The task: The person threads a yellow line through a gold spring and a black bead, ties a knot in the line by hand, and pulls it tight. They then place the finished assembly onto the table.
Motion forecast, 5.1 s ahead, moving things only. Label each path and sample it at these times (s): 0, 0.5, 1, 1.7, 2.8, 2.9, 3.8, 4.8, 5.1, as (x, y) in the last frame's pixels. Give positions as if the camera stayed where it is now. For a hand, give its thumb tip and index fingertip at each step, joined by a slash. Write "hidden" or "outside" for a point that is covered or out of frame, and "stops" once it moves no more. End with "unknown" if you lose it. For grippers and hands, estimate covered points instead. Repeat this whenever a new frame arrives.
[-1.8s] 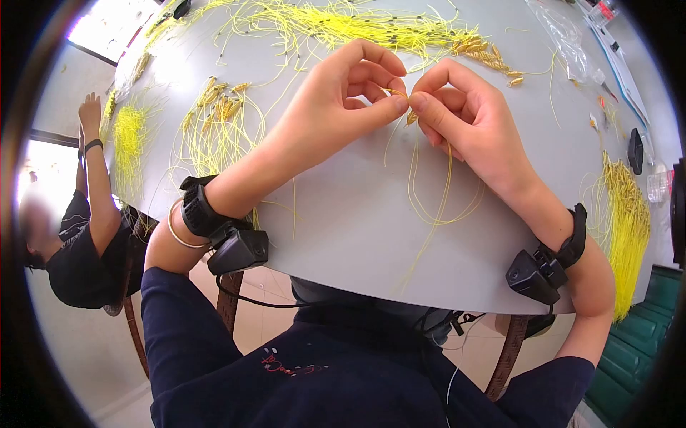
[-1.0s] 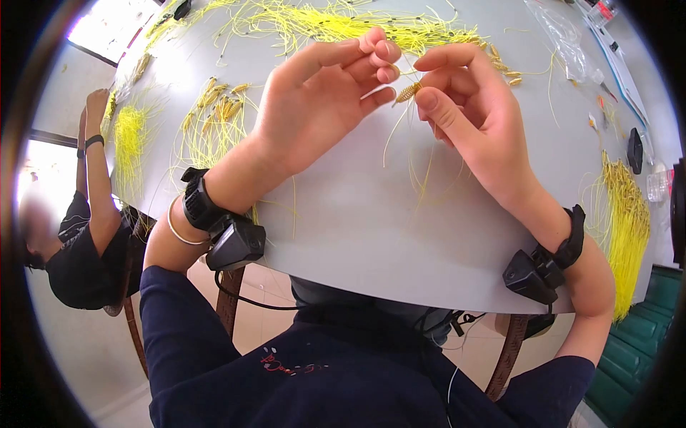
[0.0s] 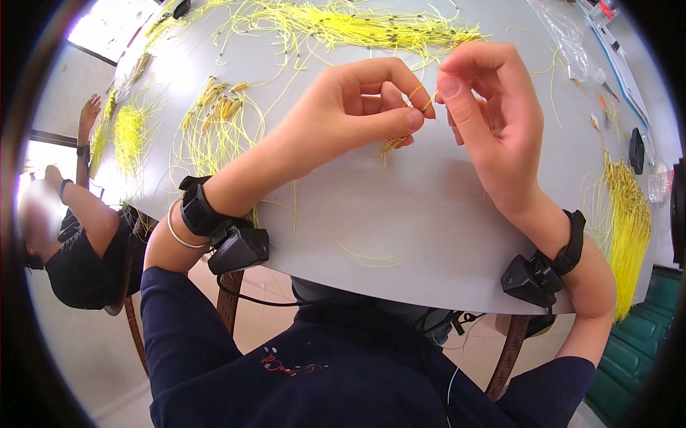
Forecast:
yellow line with gold spring and black bead: (392, 143) (370, 117) (379, 120) (385, 141) (381, 142) (381, 143) (395, 159) (394, 171) (389, 157)
left hand: (415, 120)/(420, 112) (387, 84)/(397, 93) (420, 88)/(428, 62) (416, 116)/(423, 101) (405, 115)/(384, 134) (407, 118)/(383, 137) (419, 146)/(403, 121) (436, 147)/(413, 176) (421, 140)/(410, 167)
right hand: (449, 77)/(448, 70) (419, 97)/(396, 92) (430, 90)/(417, 93) (493, 55)/(473, 53) (446, 75)/(423, 78) (435, 82)/(413, 89) (492, 52)/(488, 71) (496, 32)/(484, 50) (511, 32)/(505, 42)

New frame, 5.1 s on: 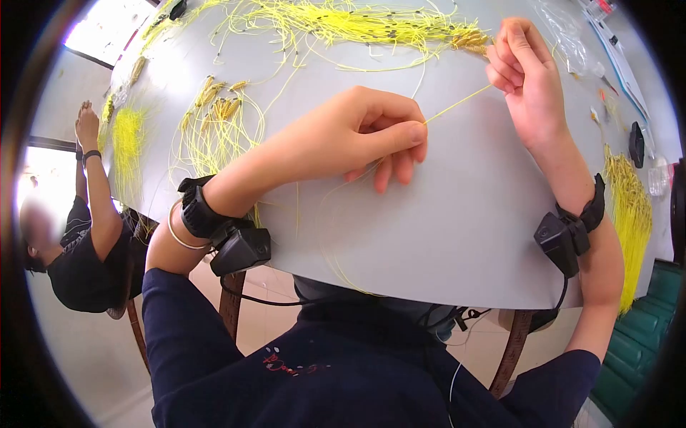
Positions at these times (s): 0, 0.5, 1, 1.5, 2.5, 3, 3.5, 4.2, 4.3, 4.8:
yellow line with gold spring and black bead: (390, 153) (417, 97) (415, 95) (414, 96) (428, 100) (427, 85) (460, 51) (405, 177) (405, 173) (282, 124)
left hand: (422, 136)/(412, 163) (414, 107)/(412, 106) (408, 95)/(411, 96) (405, 82)/(400, 89) (424, 119)/(413, 123) (412, 110)/(402, 117) (255, 144)/(241, 166) (381, 199)/(375, 182) (394, 200)/(383, 184) (277, 139)/(272, 138)
right hand: (510, 27)/(503, 36) (435, 89)/(422, 77) (439, 94)/(436, 89) (438, 95)/(436, 88) (458, 60)/(457, 46) (449, 74)/(449, 74) (488, 44)/(476, 49) (416, 177)/(426, 168) (418, 175)/(427, 171) (359, 281)/(348, 282)

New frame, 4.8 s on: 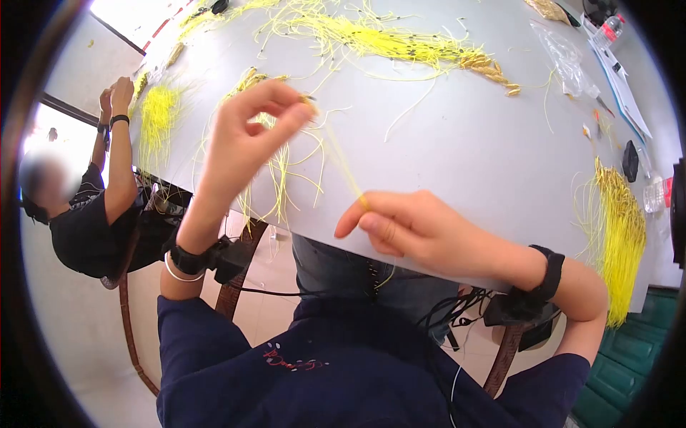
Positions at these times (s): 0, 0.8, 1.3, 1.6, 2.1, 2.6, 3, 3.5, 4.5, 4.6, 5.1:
yellow line with gold spring and black bead: (312, 108) (286, 88) (272, 78) stops
gold spring: hidden hidden hidden hidden hidden (486, 69) (421, 99) (400, 113) hidden hidden (392, 58)
yellow line with black bead: hidden hidden hidden hidden hidden hidden hidden hidden (325, 60) (324, 58) (355, 62)
left hand: (309, 112)/(305, 113) (289, 227)/(310, 196) (317, 227)/(350, 211) (306, 174)/(347, 178) (390, 126)/(381, 145) (423, 108)/(423, 124) (419, 101)/(410, 97) (392, 114)/(381, 100) (313, 60)/(305, 54) (315, 54)/(306, 48) (382, 61)/(371, 57)
right hand: (359, 227)/(350, 235) (361, 251)/(360, 255) (382, 167)/(373, 187) (382, 164)/(371, 184) (426, 113)/(418, 103) (488, 73)/(492, 68) (417, 98)/(419, 96) (428, 103)/(425, 99) (427, 109)/(422, 106) (427, 109)/(422, 106) (423, 88)/(415, 62)

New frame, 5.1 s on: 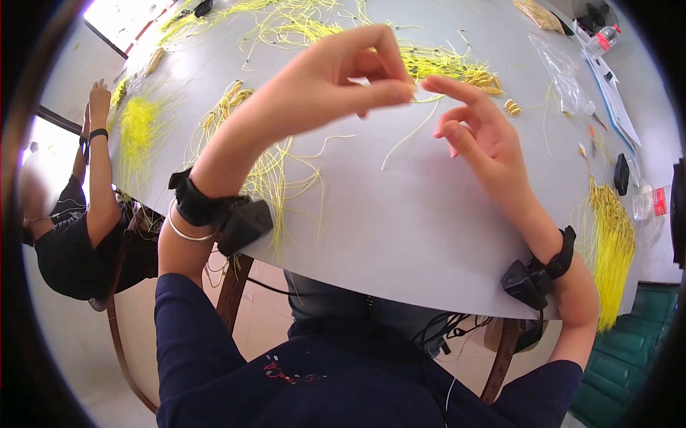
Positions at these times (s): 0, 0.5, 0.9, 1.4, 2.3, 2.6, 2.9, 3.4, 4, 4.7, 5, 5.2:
gold spring: (418, 90) (420, 105) (426, 83) (420, 96) (424, 97) (424, 100) (429, 108) (432, 123) (432, 139) (435, 146) (435, 143) (433, 155)
yellow line with black bead: (375, 91) (423, 126) (411, 119) (416, 122) (429, 117) (432, 113) (434, 120) (438, 122) (431, 123) (437, 135) (434, 133) (438, 144)
left hand: (407, 93)/(393, 85) (425, 117)/(422, 99) (421, 90)/(429, 89) (413, 81)/(424, 87) (418, 105)/(416, 97) (415, 106)/(416, 98) (420, 114)/(416, 105) (426, 135)/(420, 119) (425, 124)/(416, 114) (427, 131)/(422, 117) (426, 132)/(419, 144) (428, 107)/(403, 148)
right hand: (444, 123)/(434, 90) (447, 124)/(436, 133) (446, 127)/(437, 134) (444, 127)/(436, 136) (446, 121)/(441, 131) (444, 126)/(442, 129) (444, 126)/(443, 128) (442, 127)/(444, 124) (440, 131)/(436, 137) (442, 128)/(441, 138) stops

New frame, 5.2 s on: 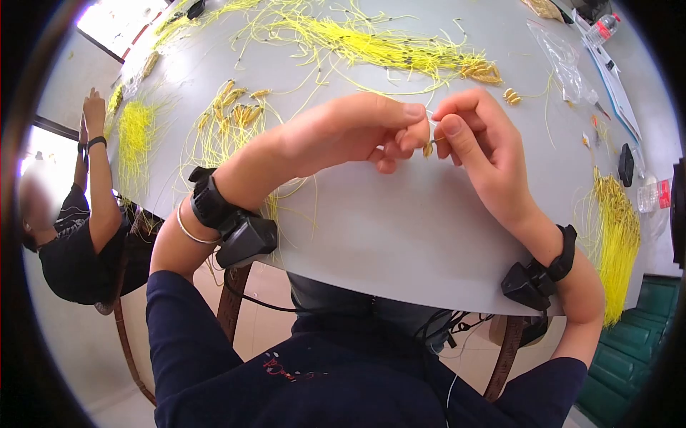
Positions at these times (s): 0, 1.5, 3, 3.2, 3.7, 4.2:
gold spring: (428, 149) (408, 155) (408, 157) (408, 155) (399, 165) (405, 166)
yellow line with black bead: (433, 137) (433, 119) (420, 130) (419, 128) (419, 132) (423, 135)
left hand: (419, 98)/(396, 142) (432, 139)/(439, 129) (426, 137)/(429, 146) (425, 135)/(426, 143) (420, 151)/(395, 160) (424, 158)/(408, 167)
right hand: (442, 123)/(438, 126) (455, 112)/(455, 114) (438, 129)/(438, 124) (439, 136)/(440, 129) (435, 138)/(431, 130) (438, 132)/(424, 130)

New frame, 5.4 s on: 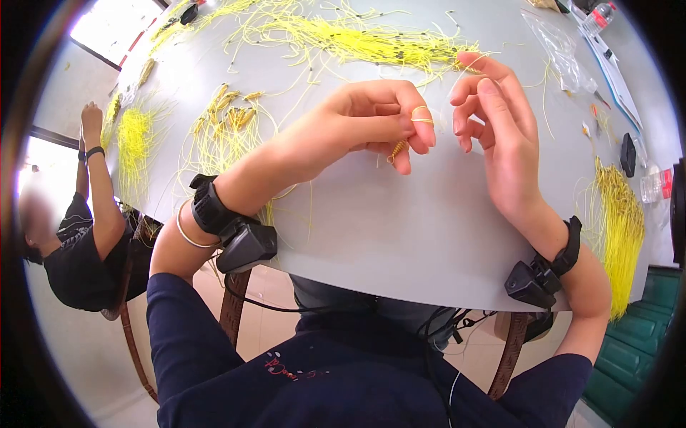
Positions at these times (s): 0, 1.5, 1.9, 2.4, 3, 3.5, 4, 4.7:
gold spring: (396, 152) (396, 158) (388, 139) hidden hidden (404, 127) (399, 142) (397, 128)
left hand: (409, 129)/(414, 136) (416, 142)/(397, 154) (409, 121)/(397, 129) (415, 119)/(421, 127) (405, 142)/(410, 140) (399, 140)/(398, 118) (393, 157)/(405, 124) (389, 136)/(427, 104)
right hand: (489, 82)/(462, 61) (435, 128)/(426, 122) (484, 90)/(456, 107) (505, 71)/(501, 91) (518, 72)/(503, 82) (520, 74)/(503, 82) stops

